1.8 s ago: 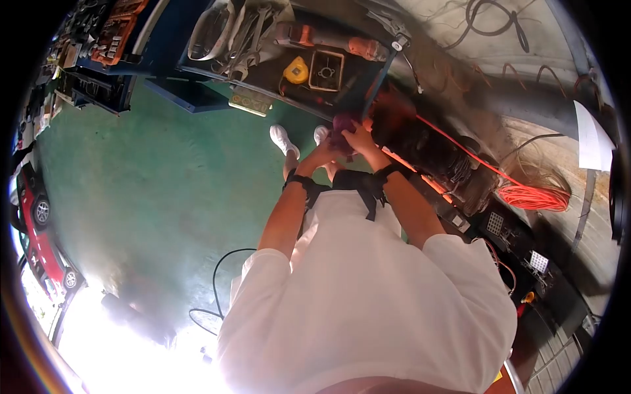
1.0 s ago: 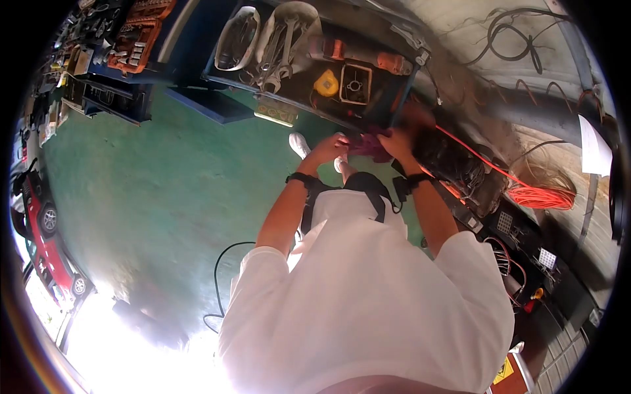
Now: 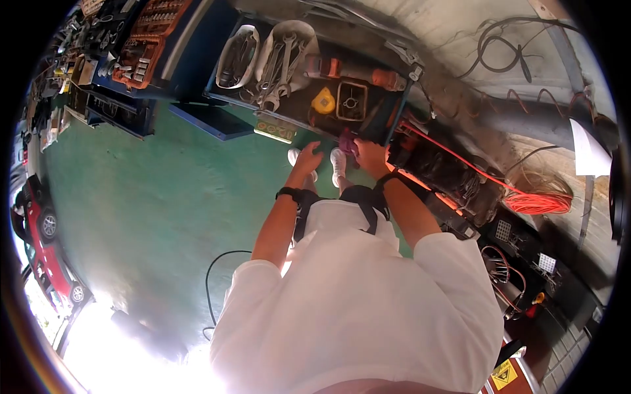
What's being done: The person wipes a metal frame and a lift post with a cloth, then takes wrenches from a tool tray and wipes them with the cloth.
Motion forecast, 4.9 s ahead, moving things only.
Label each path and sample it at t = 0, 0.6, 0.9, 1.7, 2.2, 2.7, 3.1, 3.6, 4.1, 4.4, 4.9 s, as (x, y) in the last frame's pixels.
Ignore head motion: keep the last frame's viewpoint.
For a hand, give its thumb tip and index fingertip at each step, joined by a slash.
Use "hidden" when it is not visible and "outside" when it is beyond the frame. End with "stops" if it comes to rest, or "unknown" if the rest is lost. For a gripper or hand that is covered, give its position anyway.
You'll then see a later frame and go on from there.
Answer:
purple cloth: (348, 143) (308, 140) (292, 135) (272, 157) (252, 162) (244, 177) (236, 174) (190, 169) (182, 183) (178, 189) (144, 181)
large silver open-end wrench: hidden hidden hidden hidden hidden (292, 72) (288, 75) (211, 72) (174, 113) (179, 129) (171, 151)
left hand: (322, 154)/(318, 142) (315, 159)/(301, 130) (292, 156)/(279, 138) (279, 168)/(270, 148) (257, 175)/(249, 156) (250, 191)/(239, 163) (245, 188)/(228, 162) (198, 179)/(186, 159) (190, 198)/(177, 175) (187, 202)/(173, 183) (168, 196)/(134, 177)
right hand: (356, 151)/(356, 143) (307, 150)/(311, 136) (297, 139)/(296, 126) (259, 154)/(269, 140) (282, 64)/(289, 67) (284, 64)/(300, 52) (281, 64)/(285, 59) (218, 92)/(214, 77) (174, 111)/(159, 112) (179, 119)/(159, 126) (174, 148)/(160, 149)

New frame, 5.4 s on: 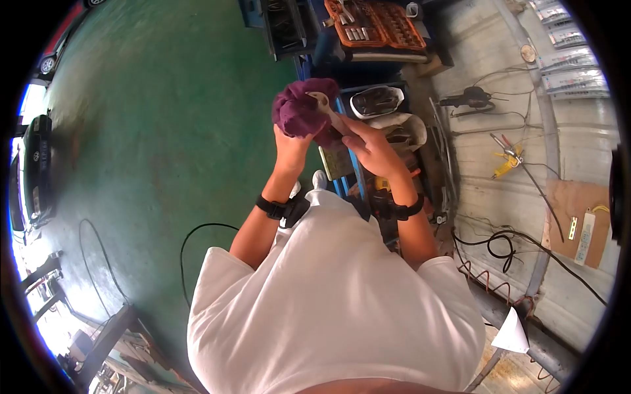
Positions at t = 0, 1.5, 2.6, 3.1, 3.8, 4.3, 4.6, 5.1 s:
purple cloth: (304, 110) (303, 140) (344, 169) (243, 209) (272, 288) (272, 299) (277, 297) (278, 295)
large silver open-end wrench: (340, 125) (338, 153) (341, 187) (318, 196) (261, 289) (269, 311) (275, 305) (284, 306)
left hand: (323, 121)/(311, 104) (313, 157)/(307, 141) (336, 173)/(333, 150) (257, 207)/(229, 203) (280, 288)/(262, 271) (277, 299)/(264, 290) (283, 300)/(271, 288) (287, 301)/(274, 283)
right hand: (346, 140)/(340, 114) (349, 164)/(340, 149) (351, 186)/(343, 180) (320, 202)/(320, 198) (265, 297)/(268, 290) (269, 310)/(257, 293) (275, 308)/(265, 290) (282, 312)/(278, 300)

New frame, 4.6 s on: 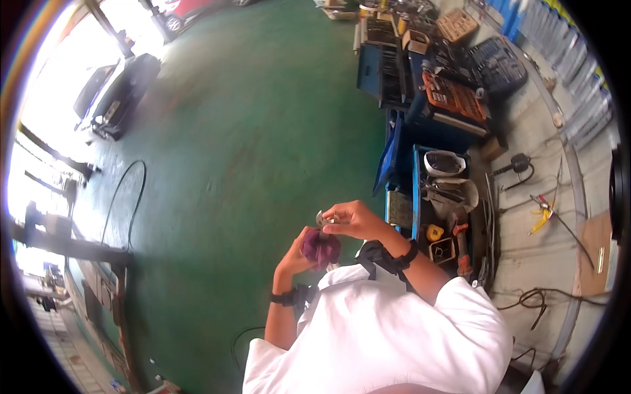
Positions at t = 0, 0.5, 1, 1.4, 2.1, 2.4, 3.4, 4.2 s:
purple cloth: (320, 247) (318, 254) (323, 249) (319, 253) (330, 234) (315, 230) (309, 267) (312, 265)
large silver open-end wrench: (324, 234) (330, 243) (335, 241) (337, 241) (331, 222) (316, 230) (297, 265) (312, 255)
left hand: (324, 253)/(321, 235) (323, 264)/(322, 240) (334, 257)/(331, 240) (326, 255)/(324, 241) (338, 240)/(325, 219) (319, 236)/(304, 220) (315, 273)/(304, 251) (315, 270)/(312, 248)
right hand: (326, 230)/(322, 218) (327, 244)/(326, 238) (328, 244)/(330, 243) (335, 245)/(333, 238) (331, 225)/(332, 222) (327, 221)/(329, 218) (298, 258)/(300, 253) (320, 241)/(319, 238)

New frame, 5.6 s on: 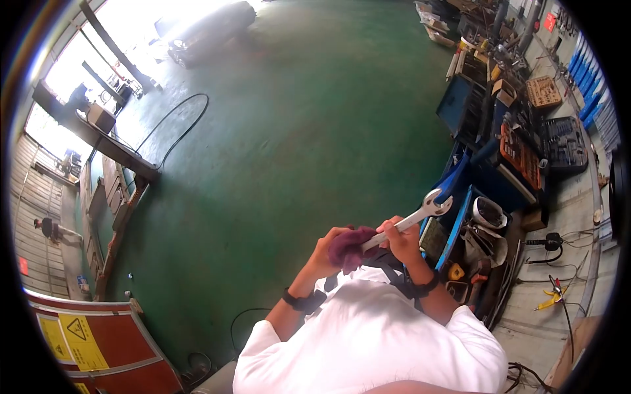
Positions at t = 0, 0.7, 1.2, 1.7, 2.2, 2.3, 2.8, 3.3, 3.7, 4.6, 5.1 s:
purple cloth: (350, 247) (346, 251) (331, 227) (331, 238) (332, 205) (346, 211) (335, 215) (354, 220) (358, 201) (360, 215) (362, 225)
large silver open-end wrench: (394, 230) (392, 229) (391, 220) (392, 209) (415, 199) (405, 204) (393, 210) (418, 209) (428, 222) (422, 224) (441, 228)
left hand: (362, 263)/(357, 235) (348, 263)/(356, 234) (348, 231)/(344, 220) (332, 245)/(342, 230) (334, 222)/(328, 202) (351, 229)/(349, 208) (346, 226)/(338, 202) (362, 235)/(365, 212) (357, 209)/(355, 196) (360, 224)/(362, 205) (361, 234)/(362, 216)
right hand: (383, 221)/(380, 231) (376, 223)/(375, 234) (378, 210)/(376, 220) (378, 199)/(375, 215) (417, 184)/(407, 197) (399, 190)/(390, 201) (388, 198)/(380, 207) (406, 196)/(399, 209) (422, 206)/(412, 212) (411, 210)/(403, 222) (432, 212)/(424, 224)

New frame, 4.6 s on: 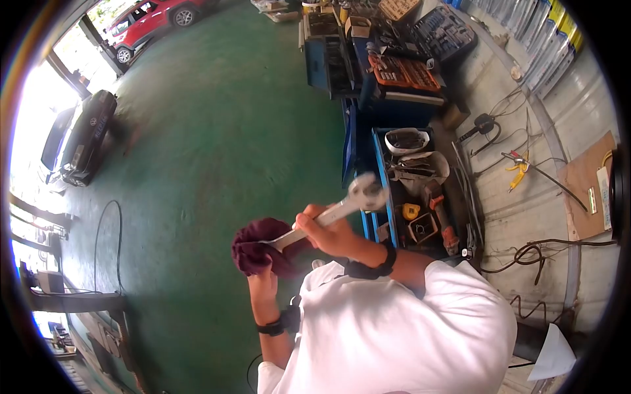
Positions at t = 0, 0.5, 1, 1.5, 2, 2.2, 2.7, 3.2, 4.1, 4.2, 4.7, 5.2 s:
purple cloth: (264, 247) (277, 250) (286, 226) (321, 161) (348, 133) (356, 130) (329, 131) (356, 105) (334, 126) (334, 135) (338, 184) (389, 235)
large silver open-end wrench: (317, 223) (340, 213) (345, 197) (372, 137) (400, 123) (403, 118) (424, 110) (364, 130) (349, 158) (351, 169) (374, 208) (403, 260)
left hand: (268, 257)/(262, 236) (281, 259)/(272, 242) (296, 232)/(283, 218) (331, 165)/(327, 151) (360, 137)/(349, 125) (362, 131)/(356, 125) (336, 133)/(328, 121) (363, 111)/(349, 93) (340, 130)/(334, 115) (338, 138)/(335, 124) (346, 192)/(347, 174) (389, 252)/(393, 229)
right hand: (297, 219)/(299, 234) (319, 206)/(320, 221) (333, 188)/(330, 203) (361, 130)/(361, 143) (392, 114)/(389, 124) (397, 110)/(394, 119) (419, 101)/(417, 111) (357, 133)/(359, 143) (342, 161)/(355, 169) (346, 169)/(354, 178) (370, 207)/(375, 210) (398, 264)/(401, 265)

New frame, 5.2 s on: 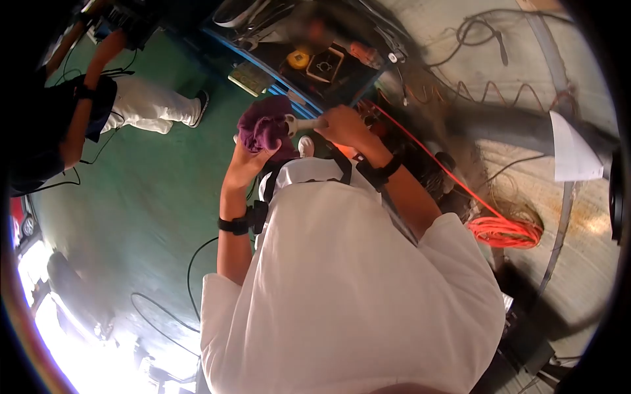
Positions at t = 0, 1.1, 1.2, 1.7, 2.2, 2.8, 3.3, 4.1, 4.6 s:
purple cloth: (266, 126) (275, 140) (277, 139) (318, 139) (297, 133) (286, 138) (226, 155) (314, 152) (323, 144)
large silver open-end wrench: (319, 123) (334, 129) (335, 128) (337, 130) (337, 125) (334, 131) (369, 118) (351, 135) (348, 139)
left hand: (281, 146)/(268, 114) (275, 159)/(270, 119) (273, 158)/(273, 119) (321, 149)/(314, 114) (309, 144)/(298, 113) (303, 148)/(289, 124) (240, 156)/(224, 135) (315, 160)/(316, 128) (325, 156)/(319, 124)
right hand: (317, 132)/(322, 128) (333, 138)/(339, 137) (333, 136)/(341, 135) (330, 141)/(348, 143) (340, 133)/(342, 130) (341, 133)/(336, 124) (366, 124)/(369, 123) (356, 142)/(353, 134) (349, 139)/(353, 135)

